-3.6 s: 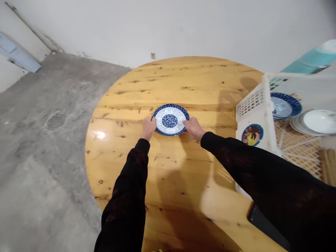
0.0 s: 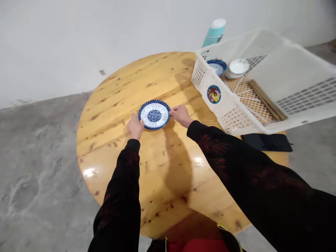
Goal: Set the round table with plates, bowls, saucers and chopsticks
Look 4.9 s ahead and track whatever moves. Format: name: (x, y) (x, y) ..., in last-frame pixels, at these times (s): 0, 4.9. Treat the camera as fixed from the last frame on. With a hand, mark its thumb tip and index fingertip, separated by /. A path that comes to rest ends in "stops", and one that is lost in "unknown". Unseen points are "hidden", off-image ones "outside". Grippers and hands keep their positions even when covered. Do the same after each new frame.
blue and white patterned plate: (154, 115) (188, 178)

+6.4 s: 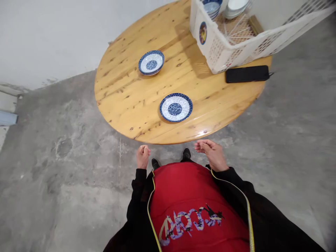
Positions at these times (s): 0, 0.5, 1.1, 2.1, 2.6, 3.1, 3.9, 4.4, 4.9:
blue and white patterned plate: (151, 63) (151, 63) (151, 63) (151, 63) (151, 62) (151, 60) (119, 98) (117, 100) (118, 101)
left hand: (147, 146)/(148, 149) (115, 158)/(118, 159) (108, 139)/(111, 140) (128, 72)/(129, 75) (141, 63)/(141, 64) (141, 60)/(139, 59) (113, 94)/(114, 94) (110, 95)/(111, 95) (112, 97)/(113, 97)
right hand: (198, 141)/(198, 143) (146, 155)/(150, 155) (131, 135)/(136, 138) (160, 70)/(161, 71) (161, 68)/(161, 69) (160, 66)/(160, 67) (122, 107)/(125, 107) (120, 109)/(121, 108) (120, 109)/(123, 110)

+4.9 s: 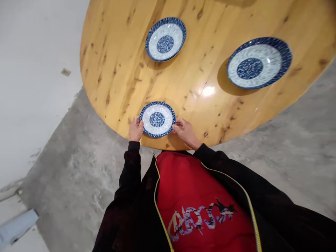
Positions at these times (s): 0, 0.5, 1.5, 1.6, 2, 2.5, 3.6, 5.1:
blue and white patterned plate: (158, 119) (157, 119) (161, 113) (158, 112) (159, 111) (158, 112) stops
right hand: (172, 126)/(173, 125) (174, 123)/(175, 124) (178, 118)/(177, 117) (177, 117)/(176, 116) (177, 118)/(176, 117) (175, 120)/(174, 119) (179, 124)/(179, 124) (129, 165)/(127, 164)

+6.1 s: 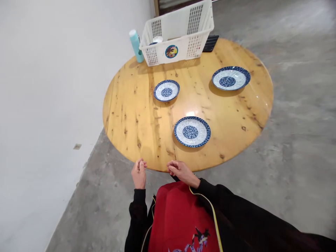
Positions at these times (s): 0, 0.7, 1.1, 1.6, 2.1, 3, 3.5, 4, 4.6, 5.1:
blue and white patterned plate: (166, 91) (166, 91) (166, 91) (167, 92) (166, 90) (136, 134) (128, 156) (128, 148) (122, 126) (125, 125)
left hand: (143, 162)/(144, 160) (145, 119)/(147, 120) (150, 96)/(152, 97) (156, 93)/(157, 93) (155, 91)/(155, 90) (127, 130)/(130, 129) (117, 151)/(120, 149) (120, 139)/(124, 137) (118, 119)/(123, 118) (121, 118)/(127, 117)
right hand: (169, 168)/(168, 169) (178, 109)/(178, 110) (181, 96)/(181, 96) (179, 95)/(179, 95) unknown

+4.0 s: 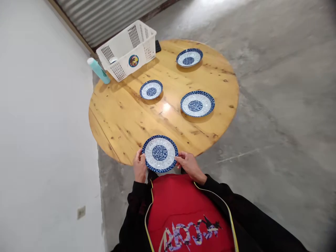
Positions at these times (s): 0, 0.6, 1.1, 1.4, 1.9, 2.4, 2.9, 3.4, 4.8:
blue and white patterned plate: (160, 154) (133, 143) (135, 140) (135, 139) (135, 139) (136, 140) (136, 140) (136, 140) (138, 134)
left hand: (144, 154)/(144, 149) (124, 139)/(128, 135) (126, 137)/(129, 133) (126, 136)/(129, 132) (127, 137)/(130, 132) (123, 140)/(126, 139) (123, 144)/(125, 144) (127, 143)/(128, 146) (121, 139)/(123, 141)
right hand: (174, 157)/(175, 158) (143, 150)/(143, 151) (145, 147)/(144, 148) (145, 146)/(143, 146) (146, 145)/(145, 146) (149, 145)/(149, 150) (146, 147)/(148, 151) (144, 147)/(145, 149) (152, 143)/(151, 146)

